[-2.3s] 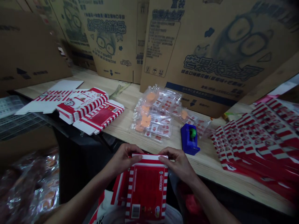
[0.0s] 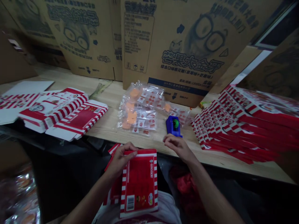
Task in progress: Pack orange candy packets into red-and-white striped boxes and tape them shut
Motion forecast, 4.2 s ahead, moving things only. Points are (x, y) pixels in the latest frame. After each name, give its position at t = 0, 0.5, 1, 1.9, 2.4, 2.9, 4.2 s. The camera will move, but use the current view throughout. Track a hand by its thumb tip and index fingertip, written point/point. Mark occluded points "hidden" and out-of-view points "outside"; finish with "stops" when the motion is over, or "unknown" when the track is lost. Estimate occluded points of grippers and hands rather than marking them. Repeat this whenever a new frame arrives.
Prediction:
red-and-white striped box: (139, 182) (139, 187) (137, 181) (130, 182) (126, 168) (126, 168) hidden
red-and-white striped box: (81, 119) (81, 119) (81, 119) (81, 119) (84, 117) (82, 118) (131, 146)
left hand: (136, 153)/(135, 154) (138, 154)/(138, 157) (129, 156)/(130, 156) (89, 135)/(86, 134) (96, 122)/(83, 109) (90, 120)/(79, 105) (121, 148)/(124, 148)
right hand: (164, 143)/(164, 147) (139, 158)/(144, 152) (145, 143)/(141, 151) (131, 173)/(124, 164) (133, 155)/(129, 152) (131, 152)/(130, 151) (142, 140)/(137, 138)

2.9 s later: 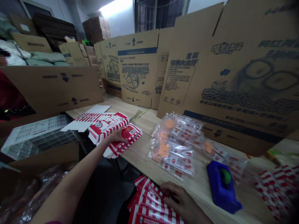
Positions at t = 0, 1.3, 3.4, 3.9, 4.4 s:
red-and-white striped box: (123, 139) (169, 194) outside outside outside
left hand: (128, 142)/(123, 127) (156, 189)/(157, 189) (162, 179)/(162, 183) (166, 178)/(164, 181) (166, 188)/(167, 189)
right hand: (163, 198)/(160, 194) (181, 189)/(173, 182) (187, 189)/(181, 185) (186, 186)/(188, 185) (188, 196)/(189, 197)

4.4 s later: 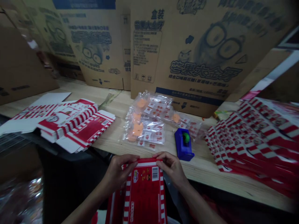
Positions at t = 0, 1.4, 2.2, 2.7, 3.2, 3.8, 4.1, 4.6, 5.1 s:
red-and-white striped box: (145, 193) (122, 176) (122, 195) (127, 168) (131, 183) (100, 164) (104, 159) (112, 149) (117, 150)
clear packet of orange candy: (145, 131) (145, 131) (145, 131) (145, 131) (145, 131) (150, 133) (156, 140) (152, 141) (153, 143)
left hand: (136, 163)/(138, 163) (132, 142)/(130, 140) (145, 166)/(144, 164) (103, 146)/(99, 144) (124, 181)/(139, 168) (104, 181)/(108, 148) (111, 172)/(109, 143) (117, 161)/(120, 136) (119, 164)/(126, 138)
right hand: (155, 162)/(156, 163) (187, 161)/(186, 164) (147, 173)/(143, 165) (146, 163)/(139, 156) (137, 146)/(137, 146) (146, 117)/(145, 118) (154, 120)/(149, 116) (138, 141)/(135, 143) (143, 133)/(141, 129)

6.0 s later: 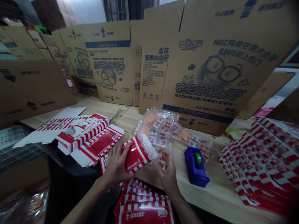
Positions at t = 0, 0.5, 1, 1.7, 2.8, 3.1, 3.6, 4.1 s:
red-and-white striped box: (127, 157) (148, 214) outside outside outside outside (145, 223) outside
left hand: (132, 169)/(131, 143) (139, 189)/(133, 162) (143, 207)/(140, 192) (138, 188)/(136, 183) (141, 190)/(138, 193) (138, 200)/(142, 192) (139, 194)/(139, 194) (142, 191)/(141, 195)
right hand: (151, 161)/(158, 153) (169, 186)/(172, 164) (164, 198)/(162, 197) (160, 190)/(159, 188) (157, 189)/(161, 196) (159, 200)/(159, 196) (204, 177)/(205, 175) (206, 175)/(204, 176)

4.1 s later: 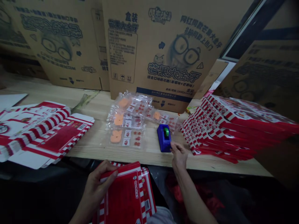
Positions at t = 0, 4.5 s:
left hand: (117, 170)/(117, 174) (94, 205)/(103, 193)
right hand: (172, 143)/(170, 144) (148, 181)/(135, 196)

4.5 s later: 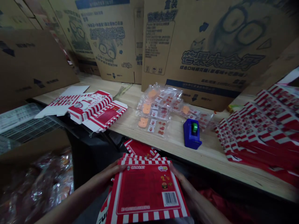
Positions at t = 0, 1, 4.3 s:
stack of red-and-white striped boxes: (147, 189) (152, 130) (155, 127)
left hand: (126, 163)/(131, 160) (136, 145)/(139, 127) (137, 128)/(148, 126)
right hand: (168, 164)/(155, 173) (170, 152)/(169, 126) (176, 142)/(180, 109)

